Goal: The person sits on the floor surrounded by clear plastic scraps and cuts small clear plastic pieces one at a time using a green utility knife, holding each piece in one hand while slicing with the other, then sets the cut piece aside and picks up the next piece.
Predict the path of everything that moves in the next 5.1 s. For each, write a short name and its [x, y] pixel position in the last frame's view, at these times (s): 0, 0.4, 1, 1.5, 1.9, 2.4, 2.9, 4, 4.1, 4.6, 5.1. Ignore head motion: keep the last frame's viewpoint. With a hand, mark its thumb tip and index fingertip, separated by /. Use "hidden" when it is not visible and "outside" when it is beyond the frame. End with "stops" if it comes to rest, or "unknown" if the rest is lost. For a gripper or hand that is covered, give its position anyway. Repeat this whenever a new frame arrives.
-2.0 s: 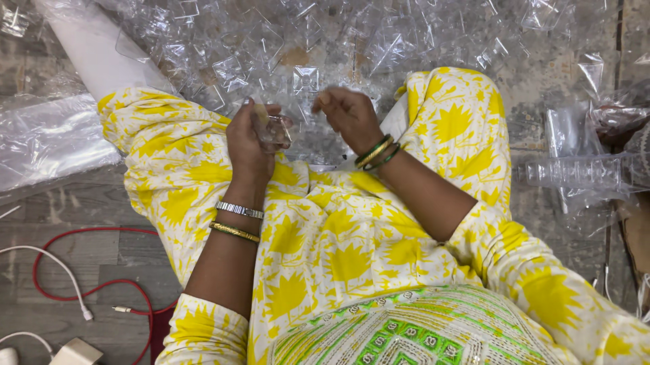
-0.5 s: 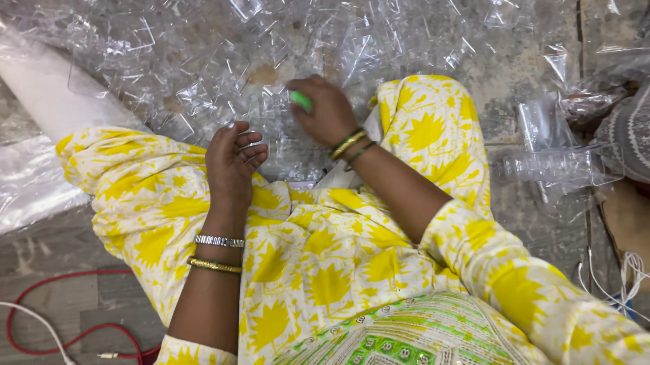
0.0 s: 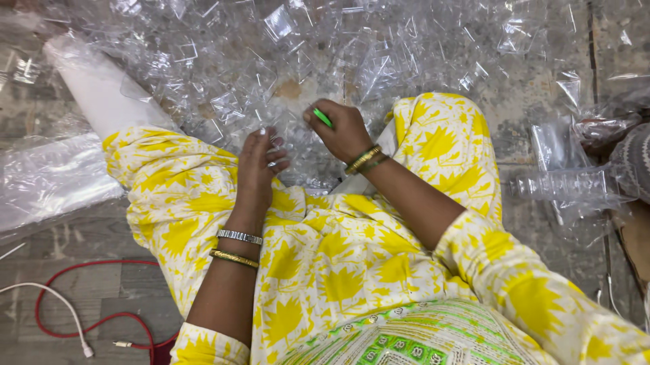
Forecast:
green utility knife: [322, 118] [336, 145] [327, 160] [319, 165] [321, 164] [313, 154] [318, 169] [321, 150] [327, 151] [313, 147] [327, 156]
clear plastic blister piece: [290, 127] [297, 142] [285, 155] [279, 155] [277, 154] [270, 149] [279, 159] [280, 141] [279, 143] [272, 147] [272, 152]
left hand: [265, 135]/[274, 132] [280, 153]/[286, 115] [243, 135]/[290, 122] [235, 130]/[291, 127] [232, 130]/[286, 123] [229, 132]/[273, 126] [235, 132]/[285, 127] [267, 138]/[258, 123] [262, 143]/[266, 116] [255, 135]/[263, 124] [259, 133]/[264, 130]
right hand: [311, 118]/[315, 117] [316, 138]/[318, 149] [301, 159]/[295, 156] [294, 163]/[301, 167] [299, 153]/[295, 154] [285, 169]/[284, 164] [290, 168]/[289, 164] [291, 157]/[295, 145] [301, 153]/[298, 147] [293, 157]/[303, 139] [275, 178]/[305, 160]

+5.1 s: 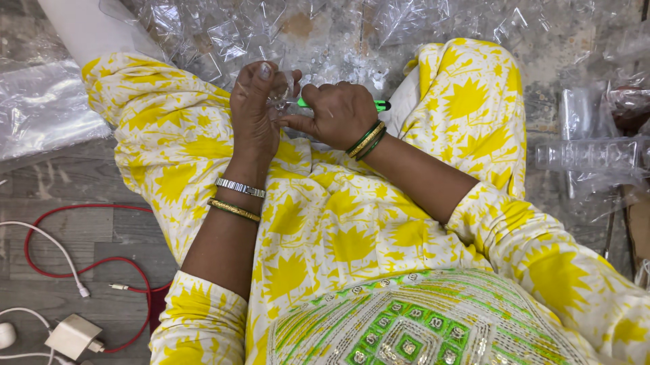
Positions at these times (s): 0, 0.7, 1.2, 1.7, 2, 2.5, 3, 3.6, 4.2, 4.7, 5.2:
green utility knife: [340, 103] [306, 88] [319, 97] outside outside [378, 48] [352, 67] [345, 69] [292, 30] outside [315, 56]
clear plastic blister piece: [279, 93] [272, 76] [288, 85] [405, 3] outside hidden hidden hidden hidden hidden hidden
clear plastic blister piece: hidden hidden hidden hidden [284, 79] [308, 88] [300, 88] [301, 94] hidden hidden hidden
left hand: [265, 69]/[270, 67] [230, 69]/[261, 57] [277, 77]/[280, 69] [311, 126]/[294, 90] [306, 129]/[288, 98] [292, 93]/[303, 72] [277, 71]/[315, 95] [266, 64]/[312, 102] [247, 59]/[276, 74] [240, 60]/[239, 59] [271, 63]/[271, 67]
right hand: [281, 124]/[315, 107] [284, 103]/[307, 92] [296, 104]/[305, 74] outside/[428, 1] outside/[437, 3] [356, 41]/[359, 16] [321, 75]/[324, 72] [325, 68]/[323, 61] unknown

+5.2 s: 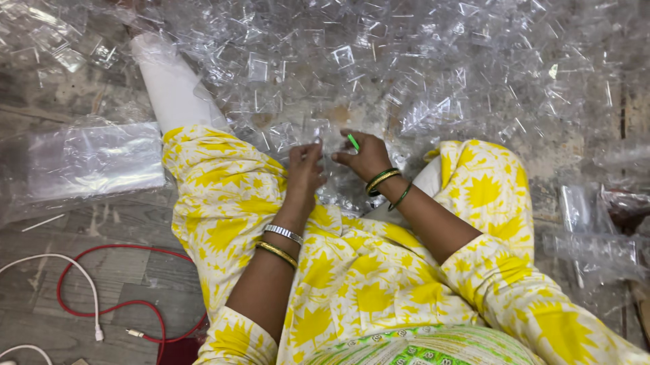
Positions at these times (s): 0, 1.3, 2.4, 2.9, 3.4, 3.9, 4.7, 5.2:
green utility knife: [352, 142] hidden [374, 176] [379, 174] [383, 172] [380, 178] [386, 172] [386, 162]
clear plastic blister piece: [317, 135] [321, 169] [316, 172] [304, 168] [356, 156] [354, 169] [355, 173] [349, 181]
left hand: [317, 145]/[314, 147] [305, 144]/[321, 157] [314, 155]/[312, 163] [286, 151]/[291, 160] [317, 154]/[330, 156] [333, 164]/[332, 166] [336, 171]/[341, 168] [335, 155]/[366, 177]
right hand: [333, 159]/[343, 130] [367, 151]/[360, 159] [365, 155]/[357, 159] [339, 186]/[339, 198] [359, 158]/[358, 156] [357, 167]/[357, 169] [364, 161]/[361, 160] [359, 163]/[355, 156]

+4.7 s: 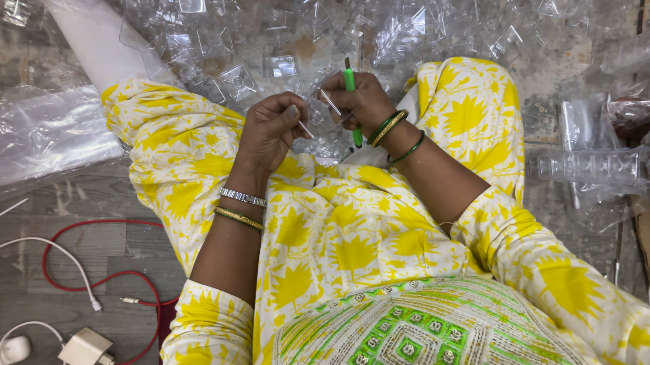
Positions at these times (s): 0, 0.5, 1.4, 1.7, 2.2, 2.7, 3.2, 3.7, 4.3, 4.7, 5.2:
green utility knife: [352, 104] [348, 91] [339, 119] [339, 121] [337, 119] [311, 102] [308, 108] [438, 32] [439, 29] [345, 83] [353, 82]
clear plastic blister piece: [317, 109] [311, 119] [272, 97] [272, 98] [268, 94] [276, 96] [277, 95] [418, 13] hidden hidden hidden
left hand: [294, 110]/[300, 105] [288, 90]/[331, 113] [281, 94]/[256, 64] [288, 98]/[264, 62] [282, 96]/[250, 65] [261, 88]/[249, 74] [279, 93]/[260, 76] [251, 90]/[262, 84] [261, 89]/[269, 87] [259, 91]/[270, 92] [252, 94]/[265, 95]
right hand: [326, 95]/[323, 94] [319, 97]/[312, 89] [288, 132]/[318, 119] [282, 130]/[316, 120] [283, 125]/[315, 115] [287, 115]/[314, 106] [292, 113]/[308, 86] [442, 21]/[442, 9] [410, 20]/[431, 1] [348, 89]/[388, 71] [368, 22]/[419, 16]

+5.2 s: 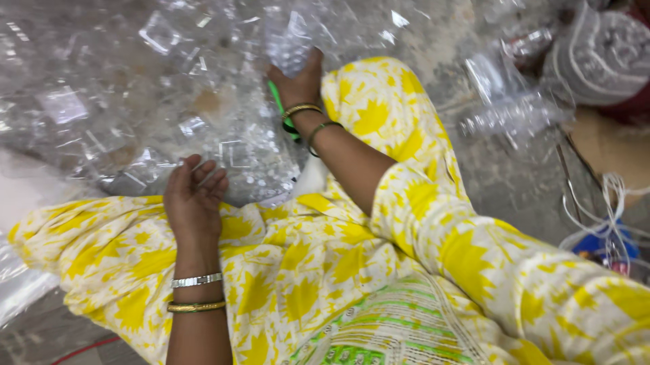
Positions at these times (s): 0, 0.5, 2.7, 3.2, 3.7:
stack of nested clear plastic pieces: [292, 49] [391, 79] [531, 138] stops
left hand: [181, 166]/[195, 160] [166, 176]/[182, 172] [111, 250]/[56, 252] [90, 220]/[16, 219] [121, 201]/[64, 195]
right hand: [264, 57]/[309, 33] [364, 101]/[387, 76] unknown

